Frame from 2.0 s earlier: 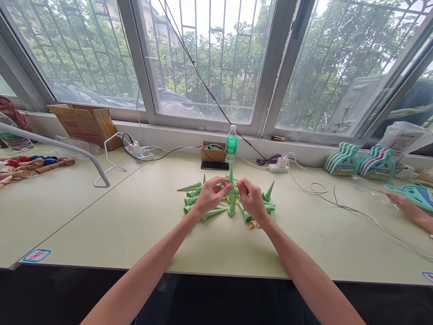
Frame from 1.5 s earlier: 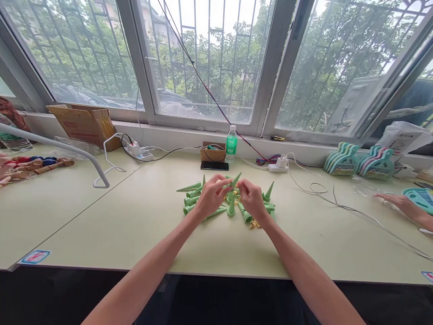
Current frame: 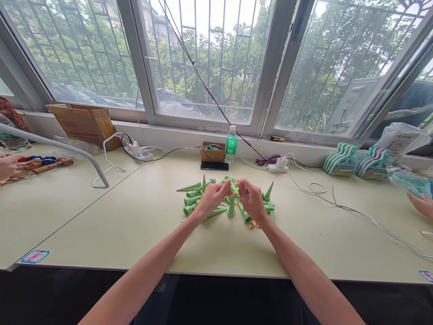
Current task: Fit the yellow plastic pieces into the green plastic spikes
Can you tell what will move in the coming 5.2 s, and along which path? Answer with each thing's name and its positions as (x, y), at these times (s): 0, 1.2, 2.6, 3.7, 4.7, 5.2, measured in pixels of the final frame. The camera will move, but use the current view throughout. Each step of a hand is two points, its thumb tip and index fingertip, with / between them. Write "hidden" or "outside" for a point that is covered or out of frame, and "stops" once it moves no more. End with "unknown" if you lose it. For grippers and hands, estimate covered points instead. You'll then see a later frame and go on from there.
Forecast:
left hand: (232, 181)/(231, 198) (235, 186)/(222, 196) (235, 188)/(230, 194) (232, 191)/(237, 188) (229, 178)/(227, 199) (231, 180)/(232, 197)

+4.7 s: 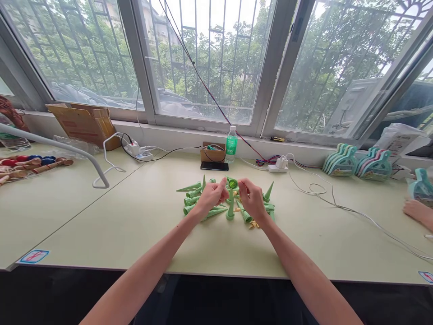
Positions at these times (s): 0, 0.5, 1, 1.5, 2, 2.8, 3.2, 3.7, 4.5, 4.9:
left hand: (229, 178)/(227, 199) (231, 180)/(232, 197) (232, 182)/(224, 197) (233, 183)/(228, 195) (234, 183)/(230, 193) (235, 185)/(235, 188) (236, 184)/(236, 189) (235, 186)/(237, 185) (234, 189)/(240, 183) (233, 189)/(240, 183)

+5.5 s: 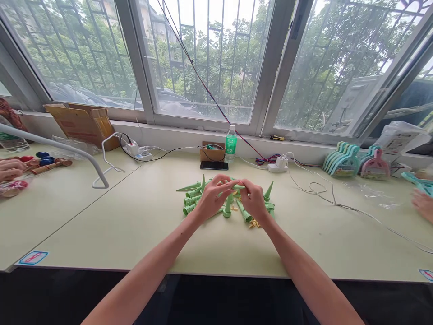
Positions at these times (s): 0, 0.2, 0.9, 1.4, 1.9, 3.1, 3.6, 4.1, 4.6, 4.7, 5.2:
left hand: (232, 189)/(241, 181) (231, 190)/(242, 182) (231, 189)/(241, 176) (231, 180)/(232, 182) (234, 184)/(233, 180) (236, 190)/(233, 180) (235, 190)/(234, 181) (234, 190)/(234, 182) (231, 190)/(236, 185) (231, 191)/(236, 185) (231, 182)/(226, 180)

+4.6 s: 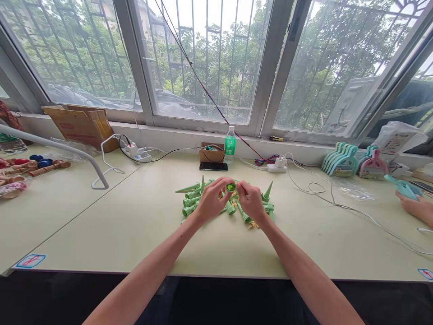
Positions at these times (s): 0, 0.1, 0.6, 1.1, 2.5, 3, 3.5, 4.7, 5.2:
left hand: (231, 191)/(235, 185) (231, 192)/(235, 185) (230, 183)/(226, 181) (229, 180)/(230, 205) (234, 186)/(232, 196) (236, 189)/(234, 192) (234, 190)/(237, 188) (237, 191)/(237, 192) (236, 191)/(236, 192)

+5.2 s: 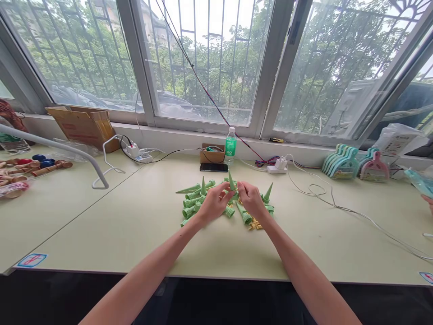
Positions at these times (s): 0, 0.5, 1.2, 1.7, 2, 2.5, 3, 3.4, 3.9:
green plastic spike: (232, 185) (232, 185) (234, 186) (236, 190) (235, 189) (236, 186) (235, 188) (235, 193) (235, 194)
left hand: (236, 192)/(236, 193) (236, 191)/(237, 192) (233, 192)/(235, 192) (230, 194)/(239, 188) (231, 193)/(240, 186) (233, 189)/(236, 184) (231, 182)/(230, 206) (233, 184)/(234, 206) (235, 187)/(234, 204)

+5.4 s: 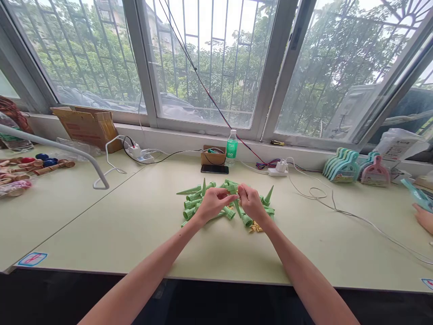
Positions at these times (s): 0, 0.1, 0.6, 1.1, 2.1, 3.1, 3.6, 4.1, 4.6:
green plastic spike: (236, 203) (236, 202) (233, 192) (234, 191) (235, 189) (235, 193) (234, 192) (231, 188) (232, 187)
left hand: (238, 197)/(226, 206) (238, 197)/(223, 205) (237, 197)/(228, 204) (237, 197)/(234, 200) (233, 187)/(230, 197) (233, 187)/(233, 200) (234, 189)/(229, 201) (237, 192)/(227, 202) (236, 194)/(231, 200)

